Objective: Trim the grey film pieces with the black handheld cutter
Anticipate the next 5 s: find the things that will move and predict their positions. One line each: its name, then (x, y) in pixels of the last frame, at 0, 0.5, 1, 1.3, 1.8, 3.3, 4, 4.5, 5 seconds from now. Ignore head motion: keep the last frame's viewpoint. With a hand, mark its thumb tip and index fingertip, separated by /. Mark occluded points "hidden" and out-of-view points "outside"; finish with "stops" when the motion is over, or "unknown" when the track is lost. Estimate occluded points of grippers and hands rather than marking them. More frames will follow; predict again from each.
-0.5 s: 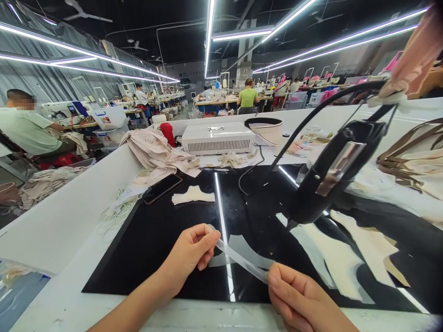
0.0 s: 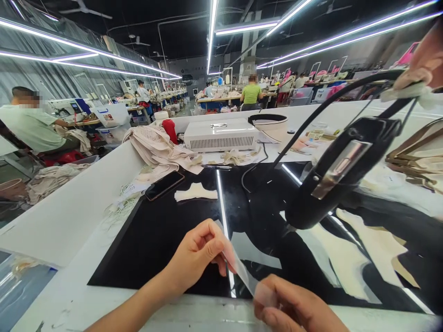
grey film piece: (242, 272) (252, 287) (251, 268) (247, 261) (244, 248) (242, 248) (245, 246) (245, 246) (255, 260)
left hand: (226, 236)/(222, 253) (240, 292)/(228, 291) (247, 262)/(242, 248) (252, 259)/(241, 259) (238, 241)/(240, 242) (233, 246)/(230, 251) (249, 258)/(249, 253) (251, 259)/(250, 252) (258, 275)/(254, 262)

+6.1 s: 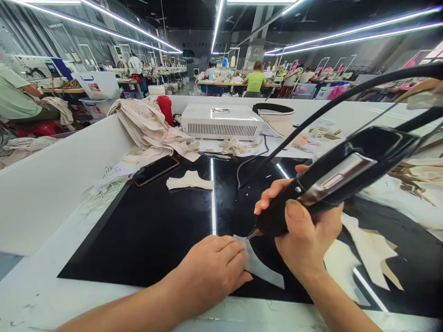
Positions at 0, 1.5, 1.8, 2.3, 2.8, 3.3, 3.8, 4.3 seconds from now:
black handheld cutter: (332, 180) (317, 179) (310, 176) (338, 182) (336, 182) (432, 206) outside outside
right hand: (285, 198)/(300, 172) (272, 194)/(286, 185) (261, 192)/(278, 183) (289, 196)/(303, 182) (286, 197)/(300, 186) (341, 225)/(344, 200) (392, 262)/(386, 212) (403, 264)/(391, 214)

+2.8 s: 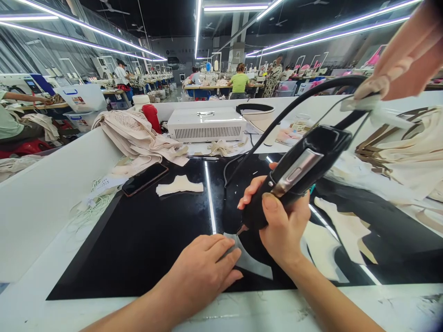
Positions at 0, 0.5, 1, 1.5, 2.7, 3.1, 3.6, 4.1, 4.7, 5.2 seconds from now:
black handheld cutter: (294, 175) (354, 187) (406, 214) (413, 217) (287, 190) (268, 187) (256, 194) (258, 195) (245, 195) (257, 196)
grey film piece: (242, 254) (239, 253) (239, 253) (239, 252) (221, 250) (218, 257) (220, 259) (216, 260) (214, 260) (213, 263)
left hand: (245, 275)/(242, 253) (244, 277)/(244, 256) (243, 277)/(242, 257) (243, 275)/(243, 256) (200, 253)/(205, 241) (202, 261)/(203, 259) (203, 261)/(207, 258) (194, 267)/(203, 260) (195, 274)/(203, 265) (188, 265)/(196, 263)
right hand: (259, 192)/(272, 181) (300, 213)/(305, 189) (341, 239)/(339, 197) (348, 240)/(343, 197) (224, 213)/(252, 191) (213, 211)/(243, 199) (208, 215)/(232, 202) (207, 214)/(233, 201) (200, 214)/(224, 200) (204, 216)/(227, 191)

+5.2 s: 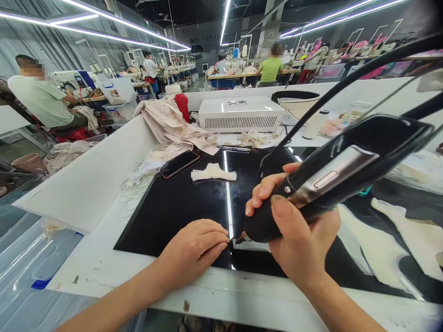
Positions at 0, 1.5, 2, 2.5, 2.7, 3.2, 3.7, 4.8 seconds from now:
black handheld cutter: (334, 175) (385, 203) (364, 212) (348, 220) (377, 205) (370, 176) (372, 177) (369, 195)
grey film piece: (249, 245) (265, 244) (267, 244) (270, 245) (268, 245) (269, 247) (270, 247) (262, 247)
left hand: (225, 243)/(231, 243) (256, 269)/(268, 232) (257, 261)/(270, 237) (258, 266)/(270, 240) (258, 272)/(270, 236) (261, 278)/(268, 234) (263, 278)/(267, 232) (259, 275)/(266, 230)
right hand: (266, 192)/(286, 172) (331, 207)/(346, 183) unknown

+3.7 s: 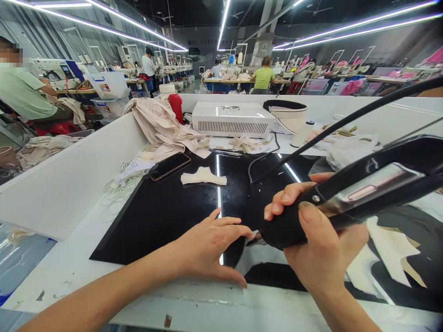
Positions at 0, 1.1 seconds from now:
black handheld cutter: (356, 192) (354, 211)
right hand: (297, 199)/(318, 181) (301, 217)/(316, 191)

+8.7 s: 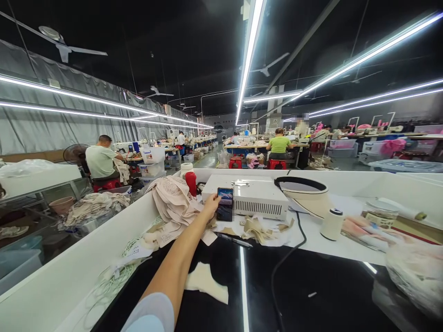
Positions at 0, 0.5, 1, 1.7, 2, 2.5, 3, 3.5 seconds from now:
left hand: (223, 192)/(222, 191) (223, 197)/(220, 194) (221, 281)/(229, 281) outside outside outside outside outside

